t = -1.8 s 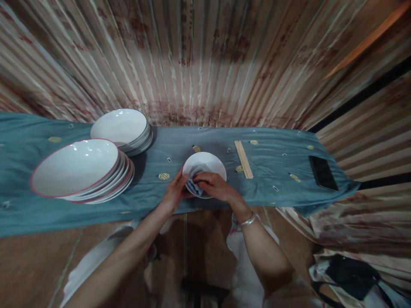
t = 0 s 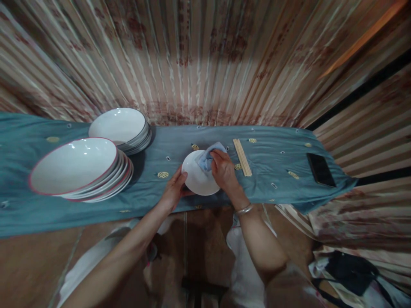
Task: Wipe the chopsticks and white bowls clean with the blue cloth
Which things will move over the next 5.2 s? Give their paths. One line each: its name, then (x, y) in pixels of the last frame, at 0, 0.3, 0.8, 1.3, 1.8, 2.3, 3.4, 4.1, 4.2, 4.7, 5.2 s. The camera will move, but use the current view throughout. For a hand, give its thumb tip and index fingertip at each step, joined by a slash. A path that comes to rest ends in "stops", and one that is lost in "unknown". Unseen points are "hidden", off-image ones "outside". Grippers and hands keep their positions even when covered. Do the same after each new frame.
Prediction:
blue cloth: (209, 157) (204, 155) (189, 158) (185, 167) (194, 185) (209, 189) (219, 162) (196, 166) (195, 169) (198, 179) (207, 179)
right hand: (213, 160)/(207, 153) (207, 160)/(200, 151) (193, 166)/(182, 157) (188, 177)/(178, 176) (198, 190)/(189, 194) (215, 195)/(208, 201) (221, 168)/(213, 170) (201, 171)/(192, 165) (198, 173)/(190, 167) (200, 185)/(195, 187) (208, 184)/(206, 187)

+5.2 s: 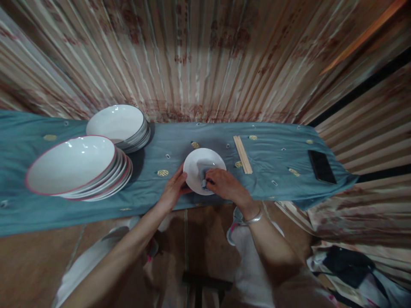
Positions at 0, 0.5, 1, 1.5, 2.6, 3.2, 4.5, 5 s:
small white bowl with red pattern: (205, 171) (204, 171) (205, 170) (204, 170) (203, 169) (202, 170) (192, 172) (190, 169)
blue cloth: (207, 177) (209, 170) (202, 168) (193, 171) (218, 167) (230, 164) (195, 165) (190, 168)
left hand: (189, 173)/(187, 163) (189, 172)/(187, 162) (189, 172)/(187, 162) (188, 171)/(187, 162) (189, 170)/(188, 161) (190, 178)/(184, 161) (184, 173)/(185, 171) (179, 164)/(183, 167)
right hand: (208, 182)/(206, 185) (211, 175)/(207, 177) (205, 172)/(198, 166) (196, 174)/(188, 166) (221, 174)/(215, 174) (233, 163)/(230, 162) (191, 185)/(186, 178) (192, 169)/(188, 150)

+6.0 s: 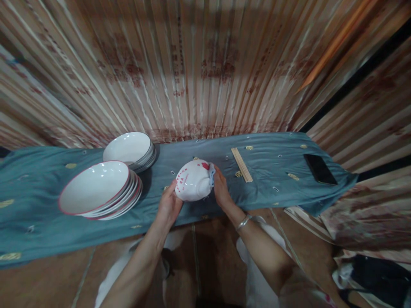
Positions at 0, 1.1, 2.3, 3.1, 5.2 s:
blue cloth: (212, 175) (208, 174) (204, 189) (191, 189) (208, 166)
left hand: (179, 177)/(185, 176) (179, 179)/(184, 173) (177, 179)/(183, 170) (178, 181)/(188, 172) (190, 176)/(194, 176)
right hand: (214, 170)/(208, 164) (212, 168)/(204, 163) (202, 198)/(210, 178) (196, 201)/(184, 191) (211, 169)/(204, 157)

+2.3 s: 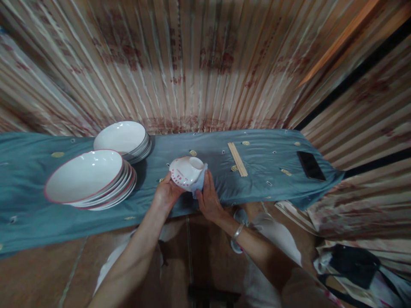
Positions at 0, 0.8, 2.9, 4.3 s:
small white bowl with red pattern: (187, 174) (189, 173) (197, 172) (188, 174)
blue cloth: (200, 181) (187, 181) (205, 158) (207, 171)
left hand: (173, 171)/(178, 162) (174, 172)/(184, 164) (186, 168)/(190, 168) (174, 168)/(180, 160)
right hand: (197, 190)/(206, 171) (191, 193)/(180, 183) (208, 161)/(201, 150) (208, 170)/(203, 163)

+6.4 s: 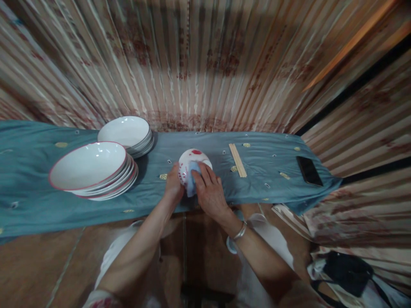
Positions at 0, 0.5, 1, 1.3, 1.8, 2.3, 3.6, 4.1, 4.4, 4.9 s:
blue cloth: (192, 176) (201, 173) (205, 174) (207, 173) (207, 178) (203, 184) (193, 178) (189, 174) (190, 172) (201, 162)
right hand: (199, 184)/(192, 172) (208, 178)/(201, 168) (212, 174)/(205, 163) (214, 172)/(208, 161) (214, 176)/(211, 165) (207, 183)/(207, 170) (192, 191)/(191, 173) (188, 181)/(188, 165) (191, 172)/(190, 157) (205, 156)/(198, 148)

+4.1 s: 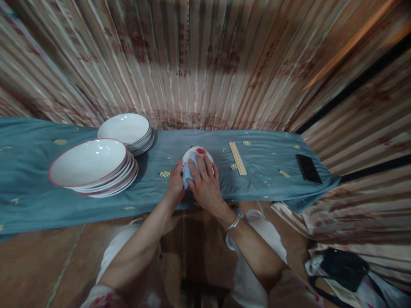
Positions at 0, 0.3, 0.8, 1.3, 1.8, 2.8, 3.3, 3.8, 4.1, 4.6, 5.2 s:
small white bowl with red pattern: (196, 168) (197, 168) (200, 169) (198, 167) (192, 170) (187, 167) (190, 165) (192, 166) (192, 167) (191, 168) (190, 173)
blue cloth: (189, 171) (190, 170) (201, 160) (215, 163) (212, 169) (194, 181) (190, 174) (188, 173) (189, 173) (202, 164) (195, 169)
right hand: (188, 179)/(188, 162) (191, 170)/(190, 155) (205, 153)/(198, 145) (215, 155)/(208, 155) (212, 162)/(207, 163) (194, 181)/(204, 162) (186, 182)/(197, 161) (188, 177)/(189, 159) (193, 172)/(192, 155) (207, 163)/(206, 148) (198, 170)/(195, 161)

